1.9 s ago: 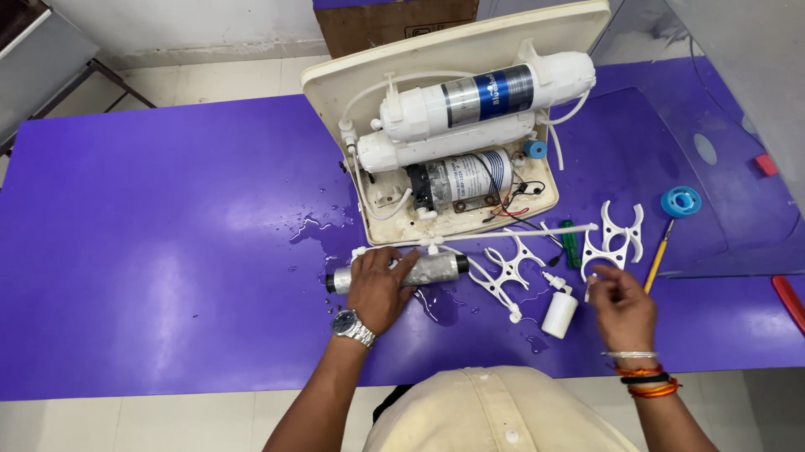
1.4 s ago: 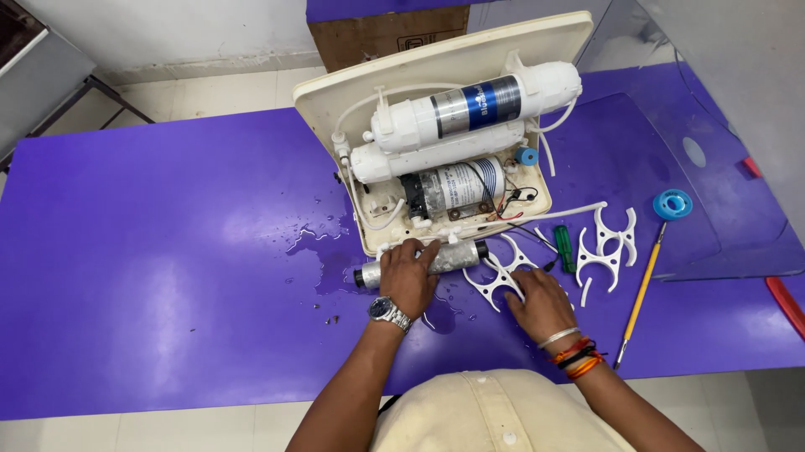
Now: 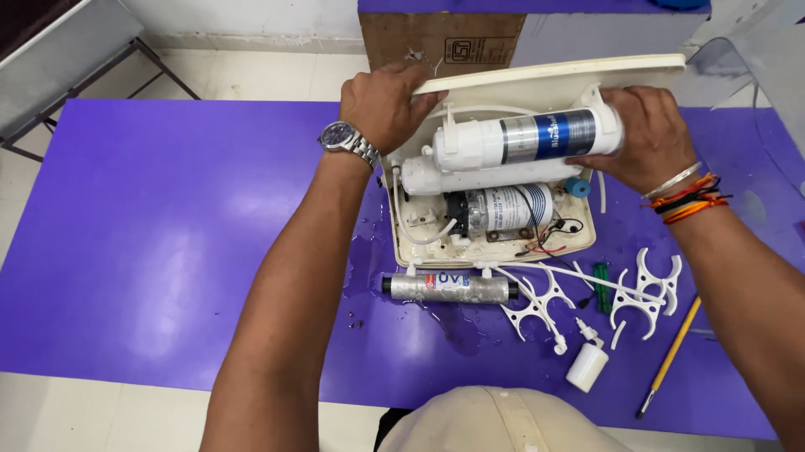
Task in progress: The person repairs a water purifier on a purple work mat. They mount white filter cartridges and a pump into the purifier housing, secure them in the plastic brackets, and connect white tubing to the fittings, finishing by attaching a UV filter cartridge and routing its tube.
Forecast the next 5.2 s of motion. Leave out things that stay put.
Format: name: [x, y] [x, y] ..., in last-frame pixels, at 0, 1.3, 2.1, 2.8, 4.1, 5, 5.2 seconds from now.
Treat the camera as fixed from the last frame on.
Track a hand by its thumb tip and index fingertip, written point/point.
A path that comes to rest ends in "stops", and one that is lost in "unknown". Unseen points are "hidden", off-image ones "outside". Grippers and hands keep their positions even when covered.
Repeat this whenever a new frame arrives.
silver UV filter cartridge with white tubes: [449, 289] [449, 289] [449, 289] [453, 288] [554, 302] [487, 277] [490, 274]
left hand: [444, 101]/[423, 86] [532, 132]/[498, 50] [506, 180]/[527, 50] [443, 320]/[435, 273] [511, 313]/[505, 272] [486, 298]/[478, 248] [483, 293]/[480, 244]
right hand: [575, 161]/[607, 98] [534, 157]/[520, 153] [547, 183]/[533, 180] [601, 318]/[606, 306] [595, 294]/[584, 282] [518, 319]/[549, 291] [509, 319]/[537, 284]

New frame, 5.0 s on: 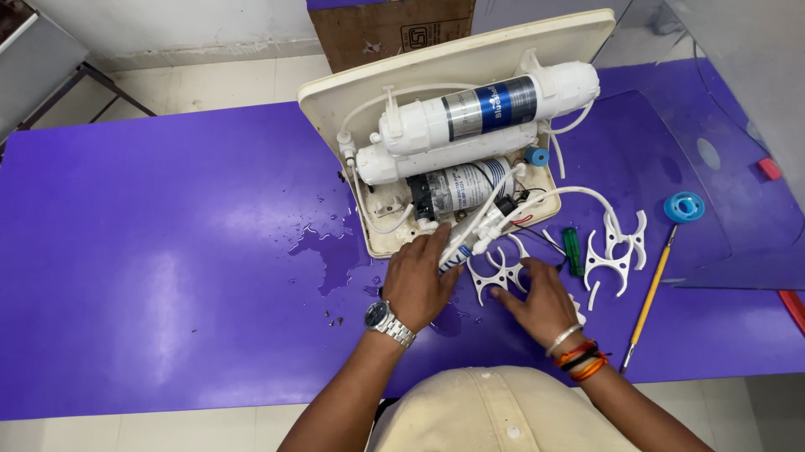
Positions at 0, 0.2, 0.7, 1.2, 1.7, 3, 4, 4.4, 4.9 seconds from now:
silver UV filter cartridge with white tubes: [455, 251] [458, 248] [449, 257] [449, 271] [456, 270] stops
white plastic double clip bracket: [492, 279] [496, 278] [550, 287] [541, 174] [457, 118] [442, 128] stops
white plastic double clip bracket: [514, 264] [514, 264] [514, 264] [514, 264] [514, 264] [514, 264] [514, 264] [543, 281] [611, 234]
left hand: [459, 272]/[446, 224] [455, 267]/[447, 220] [438, 272]/[449, 234] [474, 302]/[469, 261] [458, 132]/[421, 33] [442, 132]/[426, 49] [443, 134]/[422, 42] [440, 133]/[418, 38] [457, 114]/[422, 37]
right hand: [496, 292]/[524, 261] [487, 292]/[511, 255] [569, 303]/[569, 287] [553, 191]/[549, 190] [468, 131]/[473, 130] [442, 133]/[457, 129] [543, 289]/[549, 273] [556, 285]/[559, 274] [622, 209]/[618, 193]

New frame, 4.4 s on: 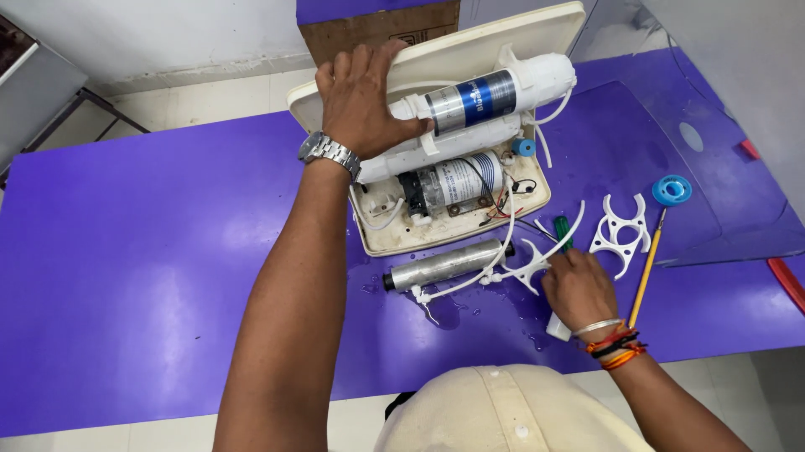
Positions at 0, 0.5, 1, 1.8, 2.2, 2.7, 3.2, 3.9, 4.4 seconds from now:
white plastic double clip bracket: [528, 266] [580, 205] [533, 85] [515, 103] [521, 104] [511, 108] [512, 110] [513, 116] [513, 116]
left hand: [425, 134]/[398, 44] [438, 113]/[402, 43] [546, 127]/[490, 12] [515, 131]/[487, 21] [430, 98]/[400, 116] [420, 104]/[441, 127] [428, 116]/[439, 128] [422, 306]/[392, 274] [401, 278]/[387, 258]
right hand: [550, 276]/[552, 265] [603, 195]/[598, 179] [547, 90]/[535, 78] [529, 120]/[518, 99] [594, 87]/[529, 143] [510, 90]/[506, 141] [515, 96]/[498, 139] [498, 308]/[472, 250] [516, 278]/[485, 230]

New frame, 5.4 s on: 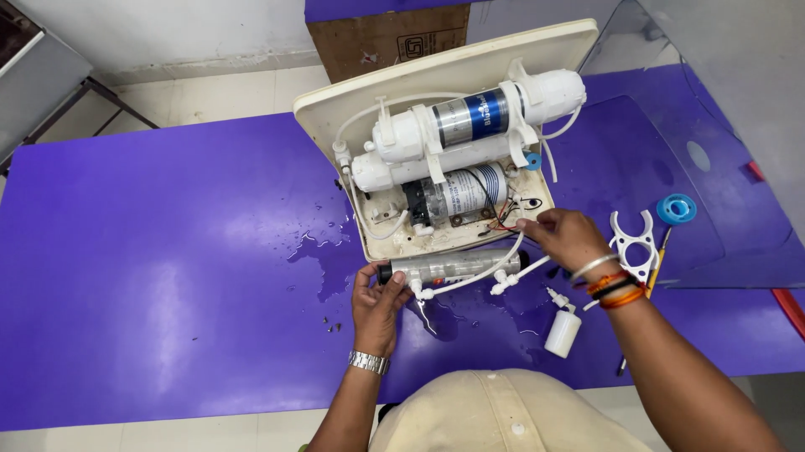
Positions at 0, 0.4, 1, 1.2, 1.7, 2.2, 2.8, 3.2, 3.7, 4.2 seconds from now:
silver UV filter cartridge with white tubes: [453, 267] [455, 276] [417, 187] [456, 175] [500, 241] [540, 232] [513, 186] [498, 172] [520, 195] [517, 249]
left hand: [400, 275]/[387, 264] [407, 277]/[391, 264] [398, 102]/[379, 100] [496, 79]/[471, 61] [584, 225]/[558, 190] [541, 294]/[542, 249] [433, 94]/[422, 57] [498, 95]/[451, 39] [486, 73]/[454, 38] [474, 262]/[485, 207]
right hand: [522, 225]/[542, 222] [539, 224]/[540, 212] [504, 273]/[495, 257] [475, 290]/[458, 272] [507, 271]/[494, 247] [555, 244]/[533, 237] [533, 184]/[512, 183] [517, 174]/[498, 172] [519, 209]/[529, 159] [506, 254]/[487, 233]

